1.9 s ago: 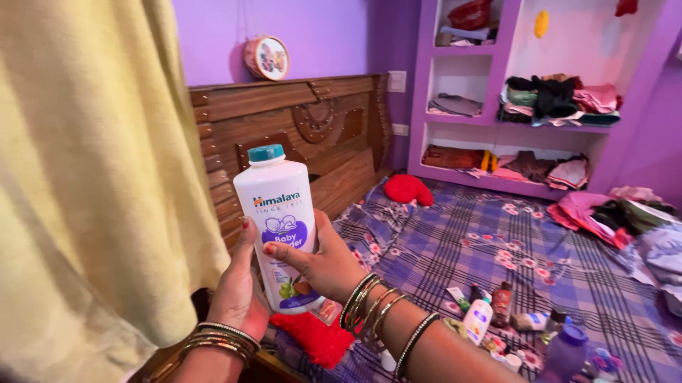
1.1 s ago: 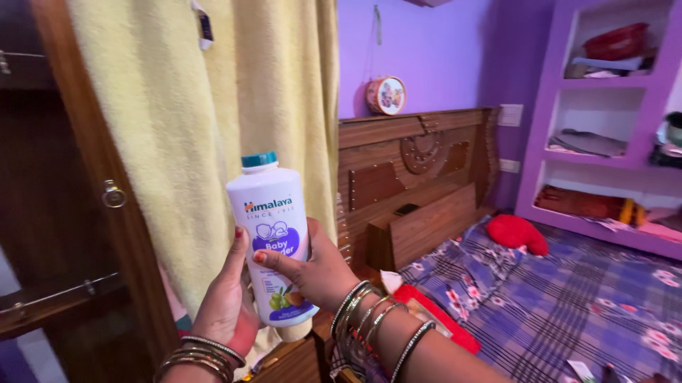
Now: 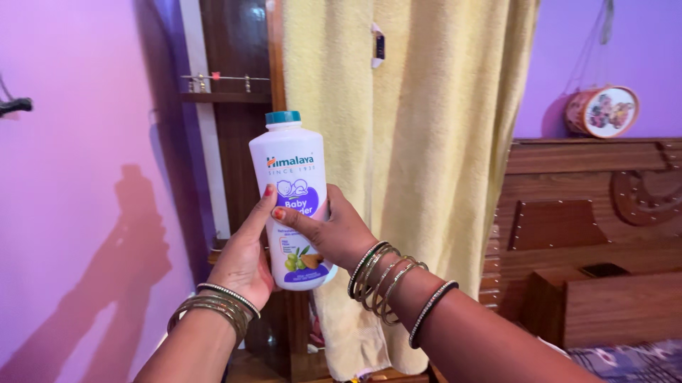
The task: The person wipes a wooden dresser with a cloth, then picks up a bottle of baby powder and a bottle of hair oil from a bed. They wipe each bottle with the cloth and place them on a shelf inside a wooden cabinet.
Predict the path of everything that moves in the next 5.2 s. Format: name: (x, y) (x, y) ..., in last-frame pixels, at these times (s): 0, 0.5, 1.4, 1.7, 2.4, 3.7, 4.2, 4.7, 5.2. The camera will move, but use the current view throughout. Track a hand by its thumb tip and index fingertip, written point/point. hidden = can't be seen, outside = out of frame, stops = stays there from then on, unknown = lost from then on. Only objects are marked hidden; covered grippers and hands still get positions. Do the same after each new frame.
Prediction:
white baby powder bottle: (293, 204) (254, 195) (211, 111) (203, 78) (195, 24) outside outside (245, 11) (252, 23)
left hand: (267, 188)/(293, 200) (228, 179)/(255, 187) (185, 87)/(221, 108) (183, 66)/(212, 83) (194, 36)/(203, 41) outside/(216, 11) (234, 1)/(228, 16) (246, 26)/(239, 36) (249, 43)/(244, 51)
right hand: (277, 213)/(298, 198) (240, 202)/(261, 194) (211, 154)/(227, 130) (203, 119)/(225, 99) (192, 60)/(220, 45) (204, 11)/(231, 2) (220, 14)/(242, 6) (235, 37)/(250, 40) (247, 55)/(264, 48)

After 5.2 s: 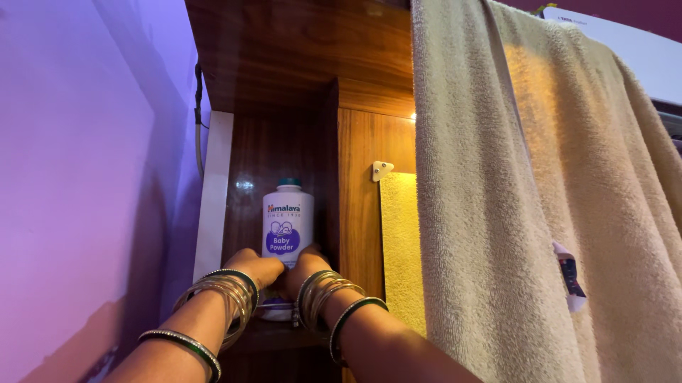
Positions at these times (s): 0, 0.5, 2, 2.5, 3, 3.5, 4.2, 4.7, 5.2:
white baby powder bottle: (286, 247) (289, 248) (297, 252) (299, 249) (309, 260) stops
left hand: (279, 270)/(268, 274) (282, 277)/(266, 277) (277, 281)/(273, 286) (275, 258)/(260, 252) (266, 256)/(261, 255) (280, 247)/(276, 252) (364, 230)/(348, 235) (587, 261)/(540, 259) outside
right hand: (274, 283)/(292, 268) (287, 281)/(299, 270) (280, 300)/(291, 293) (286, 272)/(299, 269) (278, 256)/(296, 256) (296, 248)/(310, 254) (389, 224)/(389, 236) (595, 256)/(579, 269) outside

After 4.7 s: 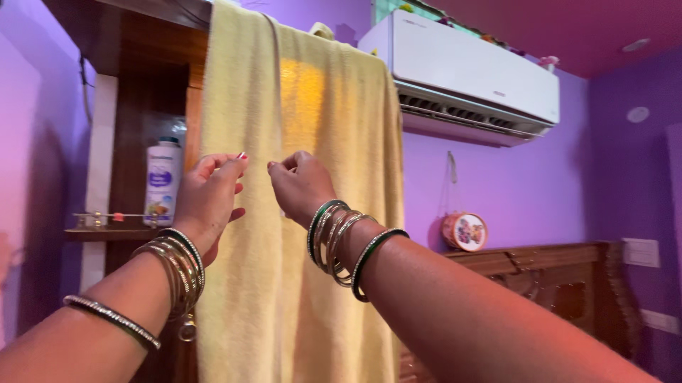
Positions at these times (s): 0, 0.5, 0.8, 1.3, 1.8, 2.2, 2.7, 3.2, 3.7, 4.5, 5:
left hand: (245, 159)/(244, 163) (345, 169)/(341, 175) (402, 186)/(399, 195) (478, 205)/(477, 216) (564, 236)/(559, 243) (663, 284)/(657, 291) outside outside outside outside outside
right hand: (267, 161)/(279, 172) (362, 173)/(372, 185) (421, 191)/(431, 203) (506, 213)/(513, 223) (594, 248)/(608, 261) outside outside outside outside outside outside

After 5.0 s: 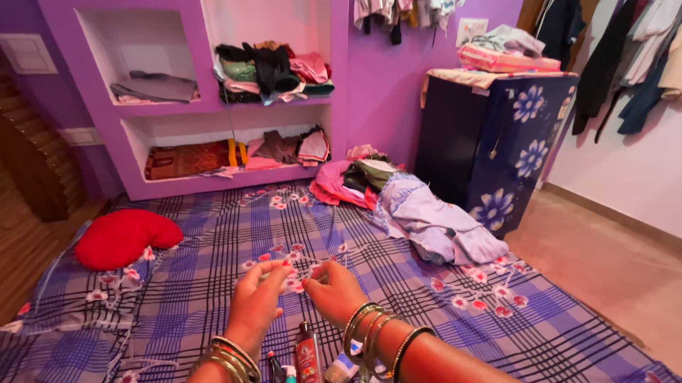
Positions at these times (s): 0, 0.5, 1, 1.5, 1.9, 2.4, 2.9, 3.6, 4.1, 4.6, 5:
red hair oil bottle: (308, 357) (308, 357) (308, 357) (308, 357) (308, 357) (300, 347) (297, 351) (305, 354) (298, 374) outside outside
left hand: (287, 266)/(287, 266) (290, 290)/(289, 292) (292, 317)/(293, 319) (289, 339)/(292, 341) (291, 342)/(293, 344) (290, 348)/(292, 352) (285, 368)/(288, 367) (280, 380)/(278, 380) outside outside outside
right hand: (304, 280)/(314, 281) (302, 309)/(313, 308) (309, 335)/(322, 330) (305, 351)/(322, 342) (301, 354)/(318, 346) (300, 361)/(314, 355) (291, 369)/(309, 363) (304, 374)/(321, 364) outside/(313, 378) outside outside

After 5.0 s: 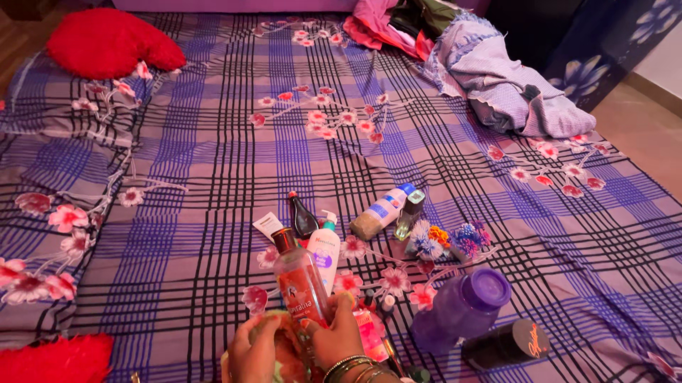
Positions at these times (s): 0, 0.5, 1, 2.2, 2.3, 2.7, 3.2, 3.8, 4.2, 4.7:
red hair oil bottle: (303, 295) (304, 320) (325, 347) hidden hidden hidden hidden hidden hidden hidden
yellow cloth: (275, 345) (263, 352) (268, 356) hidden hidden hidden hidden hidden hidden hidden
left hand: (275, 318)/(265, 315) (286, 371)/(241, 348) (255, 333)/(258, 335) (376, 358)/(362, 332) (378, 357)/(365, 336) (394, 322)/(354, 301) (384, 237)/(332, 222) (489, 156)/(453, 195) unknown
right hand: (307, 323)/(326, 301) (305, 340)/(320, 314) (317, 356)/(331, 328) outside outside outside/(408, 380) outside/(425, 342) outside outside/(357, 287) outside

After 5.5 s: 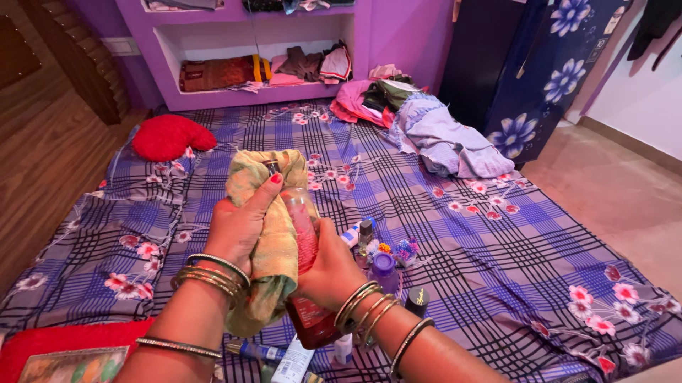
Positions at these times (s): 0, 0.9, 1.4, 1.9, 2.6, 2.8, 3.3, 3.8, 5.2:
red hair oil bottle: (303, 255) (310, 254) (314, 254) (318, 222) (300, 237) (304, 237) (304, 243) (303, 240) (294, 223)
yellow cloth: (267, 234) (265, 236) (271, 233) (274, 220) (269, 229) (274, 227) (275, 222) (271, 223) (258, 216)
left hand: (277, 180)/(282, 186) (263, 167)/(273, 168) (254, 177)/(262, 184) (260, 169)/(266, 173) (280, 177)/(285, 178) (287, 181)/(284, 179) (286, 169)/(293, 179) (277, 162)/(276, 172) (262, 148)/(275, 152)
right hand: (273, 281)/(302, 228) (296, 296)/(313, 233) (306, 295)/(323, 241) (293, 236)/(327, 207) (283, 262)/(297, 204) (274, 262)/(316, 196) (293, 278)/(292, 217) (289, 262)/(295, 232) (285, 254)/(288, 210)

